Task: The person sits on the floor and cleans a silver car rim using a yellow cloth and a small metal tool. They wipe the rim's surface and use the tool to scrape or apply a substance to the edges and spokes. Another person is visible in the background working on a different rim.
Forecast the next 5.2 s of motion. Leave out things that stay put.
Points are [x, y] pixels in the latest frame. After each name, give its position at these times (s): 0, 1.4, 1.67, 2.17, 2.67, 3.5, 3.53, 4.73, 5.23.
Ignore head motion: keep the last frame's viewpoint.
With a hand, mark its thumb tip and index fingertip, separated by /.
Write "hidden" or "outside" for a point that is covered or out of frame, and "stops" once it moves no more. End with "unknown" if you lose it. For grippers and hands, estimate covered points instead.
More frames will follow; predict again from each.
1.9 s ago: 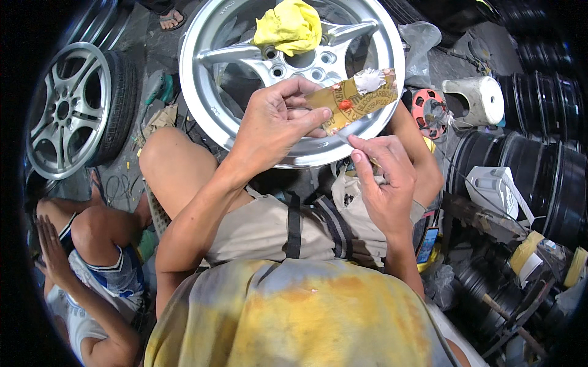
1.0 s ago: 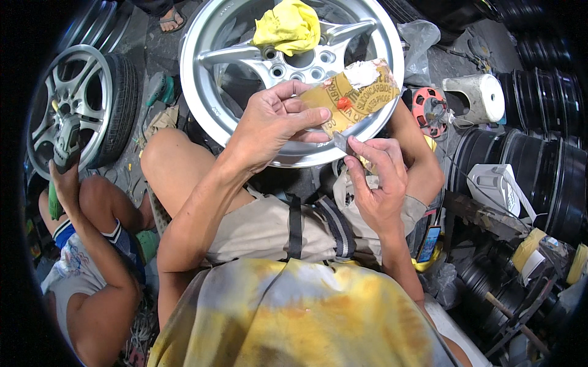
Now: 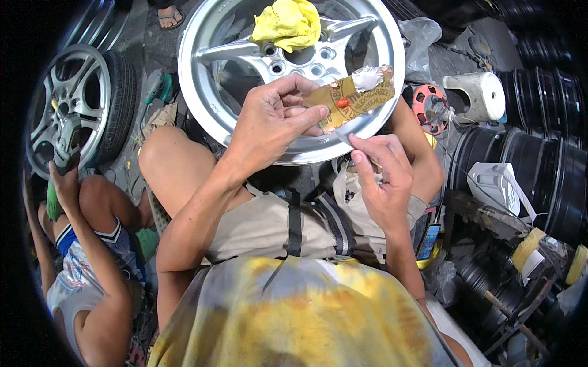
sandpaper piece with putty: [353, 97] [355, 95] [357, 95] [354, 90] [306, 44] [228, 46] [225, 47] [290, 57] [297, 60]
small metal putty knife: [346, 139] [346, 139] [348, 139] [357, 137] [383, 140] [400, 173] [399, 172] [318, 121] [310, 111]
left hand: [326, 110]/[323, 93] [329, 107]/[325, 90] [329, 107]/[326, 90] [328, 104]/[325, 87] [285, 64]/[282, 47] [206, 43]/[205, 29] [202, 43]/[201, 30] [264, 70]/[263, 57] [270, 75]/[269, 59]
right hand: [356, 154]/[355, 139] [357, 152]/[357, 137] [359, 149]/[357, 135] [359, 149]/[357, 134] [384, 153]/[389, 136] [394, 172]/[395, 162] [393, 173]/[394, 163] [327, 132]/[323, 112] [322, 123]/[316, 103]

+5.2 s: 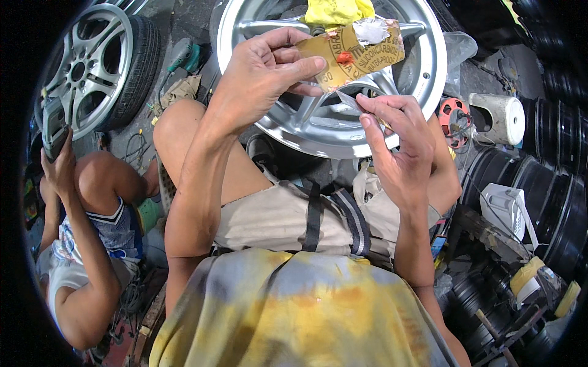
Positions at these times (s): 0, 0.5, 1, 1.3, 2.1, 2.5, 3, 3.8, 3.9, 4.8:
sandpaper piece with putty: [352, 52] [269, 19] [246, 22] [249, 23] [250, 25] [255, 17] [249, 17] outside outside hidden
small metal putty knife: [356, 106] [352, 136] [329, 142] [328, 142] [354, 145] [413, 159] [394, 160] [447, 129] [450, 128] [445, 124]
left hand: [323, 61]/[319, 45] [251, 15]/[248, 8] [225, 6]/[221, 1] [228, 5]/outside [232, 7]/[228, 1] outside [225, 18]/[222, 5] [183, 5]/[195, 2] [190, 16]/[201, 14] outside
right hand: [366, 121]/[366, 100] [351, 142]/[347, 126] [333, 150]/[328, 136] [331, 149]/[326, 136] [358, 153]/[354, 138] [416, 168]/[418, 154] [398, 167]/[398, 154] [446, 134]/[442, 131] [455, 131]/[449, 129] [452, 108]/[439, 108]

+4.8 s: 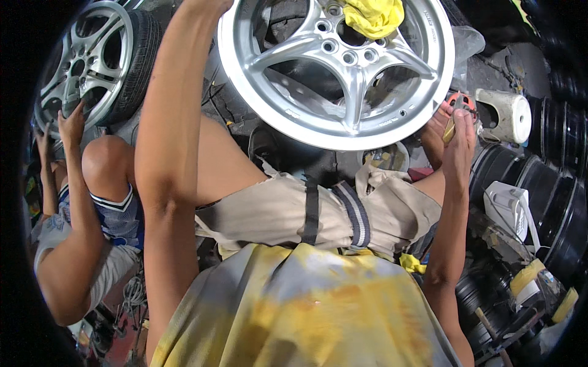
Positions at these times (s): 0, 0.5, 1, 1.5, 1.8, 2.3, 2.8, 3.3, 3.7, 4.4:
small metal putty knife: [452, 122] [342, 138] [337, 136] [336, 136] [337, 137] [342, 138] [401, 142] [391, 142] [390, 141] [397, 137]
right hand: [460, 107]/[447, 106] [346, 146]/[339, 130] [342, 144]/[334, 127] [340, 143]/[332, 129] [342, 144]/[333, 129] [351, 147]/[341, 130] [408, 151]/[403, 136] [400, 147]/[389, 135] [399, 146]/[389, 134] [407, 146]/[401, 129]

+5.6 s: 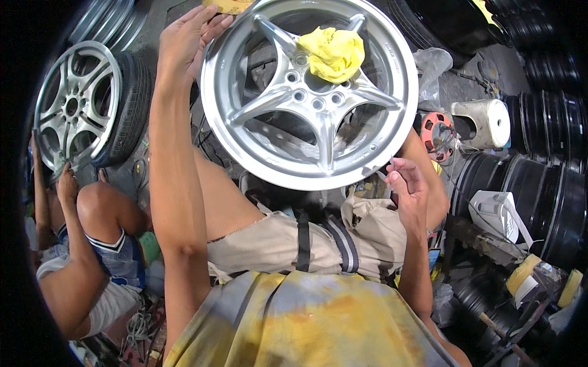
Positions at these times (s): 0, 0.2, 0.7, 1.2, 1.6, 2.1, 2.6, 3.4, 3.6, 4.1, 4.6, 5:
sandpaper piece with putty: [228, 6] [234, 8] [206, 1] [374, 115] [359, 93] [343, 63] [340, 59] [360, 46] [357, 38] [362, 33] [361, 33] outside
small metal putty knife: [383, 176] [401, 162] [377, 168] [406, 174] [418, 144] [404, 57] [364, 14] [409, 68] [400, 78] [383, 74] [373, 77] [390, 36]
left hand: [209, 8]/[212, 6] [213, 6]/[220, 2] [181, 13]/[186, 8] [349, 98]/[351, 100] [329, 79]/[333, 84] [316, 53]/[318, 60] [312, 50]/[320, 54] [338, 43]/[344, 50] [334, 38]/[340, 44] [334, 31]/[336, 32] [336, 31]/[335, 32] outside
right hand: [392, 174]/[392, 162] [392, 166]/[393, 154] [363, 165]/[361, 159] [393, 172]/[391, 170] [408, 144]/[403, 139] [408, 61]/[396, 56] [370, 20]/[368, 21] [412, 78]/[412, 70] [395, 80]/[395, 67] [383, 78]/[381, 67] [378, 80]/[375, 71] [387, 39]/[388, 32]

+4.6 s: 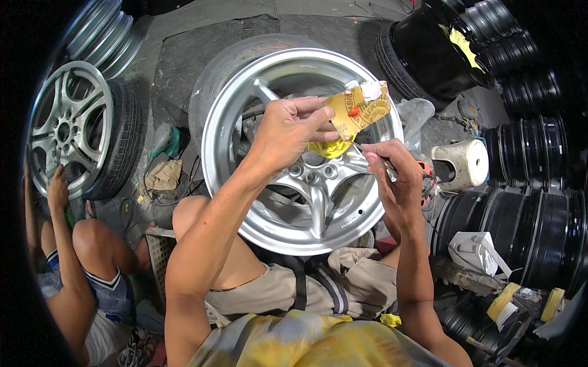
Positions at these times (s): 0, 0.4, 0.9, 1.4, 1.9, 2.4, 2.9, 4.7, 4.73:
sandpaper piece with putty: [357, 109] [247, 32] [247, 33] [249, 33] [252, 34] [220, 32] [222, 34] [226, 36] [226, 36]
small metal putty knife: [366, 153] [382, 103] [371, 88] [369, 84] [370, 84] [347, 68] [341, 66] stops
left hand: [335, 109]/[331, 103] [221, 55]/[222, 54] [218, 56]/[220, 54] [221, 57]/[219, 54] [224, 56]/[226, 54] [197, 53]/[200, 51] [200, 53]/[200, 50] [205, 54]/[201, 52] [205, 54]/[202, 52]
right hand: [369, 156]/[367, 147] [378, 106]/[380, 98] [366, 90]/[369, 80] [365, 87]/[368, 77] [366, 88]/[369, 78] [350, 75]/[350, 63] [345, 73]/[344, 62] stops

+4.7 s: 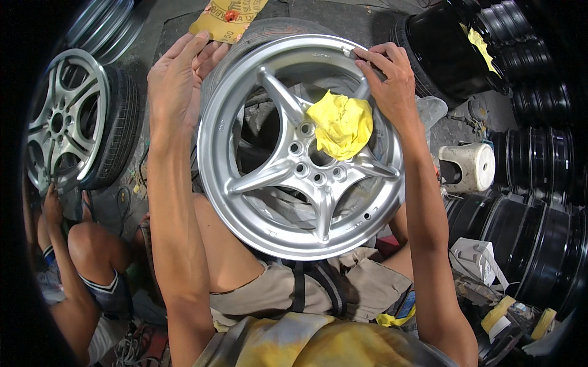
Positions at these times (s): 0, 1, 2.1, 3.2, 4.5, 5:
sandpaper piece with putty: [229, 17] [222, 18] [255, 220] [252, 151] [261, 117] [265, 101]
small metal putty knife: [358, 57] [363, 59] [426, 141] [441, 144] [425, 184] [419, 198]
silver five-spoke rim: [305, 149] [305, 149] [311, 134] [313, 146] [312, 156] [326, 161]
left hand: [203, 37]/[201, 34] [196, 39]/[194, 36] [220, 201]/[223, 202] [203, 141]/[213, 137] [225, 108]/[229, 106] [228, 95]/[227, 89]
right hand: [362, 64]/[360, 52] [364, 64]/[364, 52] [432, 129]/[419, 127] [443, 125]/[432, 127] [430, 164]/[420, 162] [426, 191]/[412, 183]

